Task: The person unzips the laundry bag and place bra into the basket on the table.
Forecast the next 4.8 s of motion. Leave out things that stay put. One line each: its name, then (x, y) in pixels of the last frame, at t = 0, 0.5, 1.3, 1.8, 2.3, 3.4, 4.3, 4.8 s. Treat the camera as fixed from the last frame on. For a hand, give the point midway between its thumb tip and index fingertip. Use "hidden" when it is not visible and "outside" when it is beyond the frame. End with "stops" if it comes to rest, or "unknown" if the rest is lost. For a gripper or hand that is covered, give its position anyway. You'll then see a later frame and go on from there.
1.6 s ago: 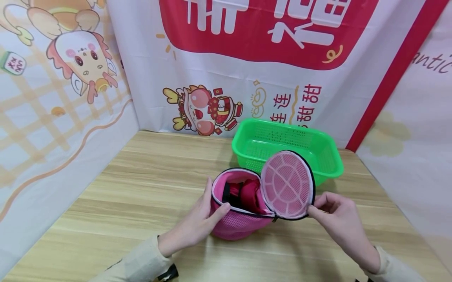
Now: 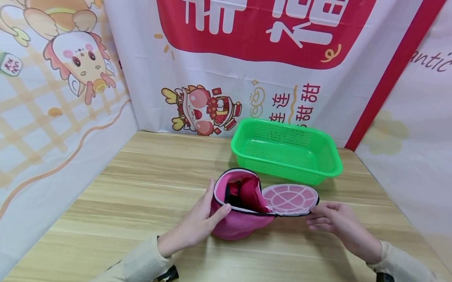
black bra: (232, 197) (232, 197) (232, 197) (232, 197) (232, 197) (232, 197) (232, 197) (224, 208)
right hand: (306, 208) (311, 203) (274, 185) (252, 193) (238, 204) (229, 216) (229, 221) (230, 213)

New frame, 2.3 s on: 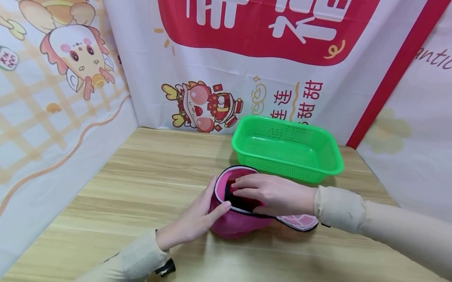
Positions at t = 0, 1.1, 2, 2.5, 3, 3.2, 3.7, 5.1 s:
black bra: (234, 198) (234, 198) (234, 198) (228, 208) (229, 203) (229, 201) (231, 195) (237, 188)
left hand: (219, 187) (217, 190) (220, 193) (215, 192) (213, 190) (216, 189) (212, 190) (201, 200)
right hand: (240, 203) (230, 214) (230, 219) (232, 212) (232, 207) (233, 207) (239, 199) (245, 172)

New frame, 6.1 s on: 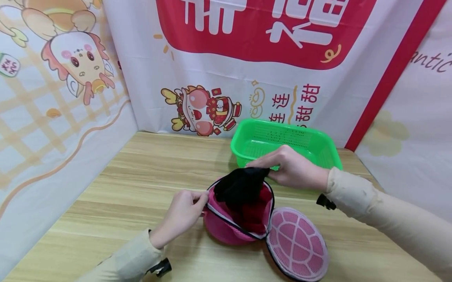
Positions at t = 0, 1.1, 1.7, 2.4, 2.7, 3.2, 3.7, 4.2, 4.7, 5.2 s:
black bra: (241, 186) hidden hidden (268, 133) (276, 129) (287, 126) (290, 125) (292, 129) (296, 149) (298, 159)
right hand: (251, 169) (261, 148) (273, 135) (283, 125) (288, 121) (293, 118) (294, 118) (294, 122) (297, 143) (295, 159)

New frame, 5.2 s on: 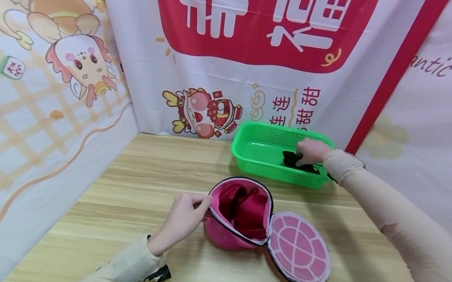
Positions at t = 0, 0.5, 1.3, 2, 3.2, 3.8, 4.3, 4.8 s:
right hand: (295, 162) (291, 153) (274, 155) (254, 190) (237, 213) (233, 212) (233, 204) (238, 200)

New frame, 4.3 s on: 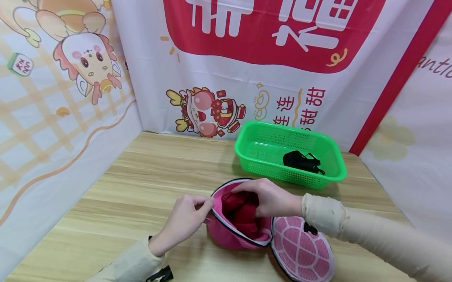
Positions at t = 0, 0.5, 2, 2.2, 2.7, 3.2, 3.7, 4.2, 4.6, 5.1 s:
dark red bra: (242, 211) (243, 210) (248, 209) (249, 209) (252, 208) (256, 200) (261, 192) (266, 179) (272, 166) (285, 145)
right hand: (236, 203) (241, 200) (255, 191) (257, 191) (258, 189) (260, 183) (265, 176) (272, 163) (278, 153) (287, 136)

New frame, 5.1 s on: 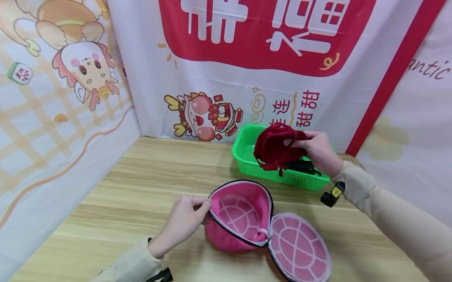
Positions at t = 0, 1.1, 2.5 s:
right hand: (282, 138) (287, 138) (276, 149)

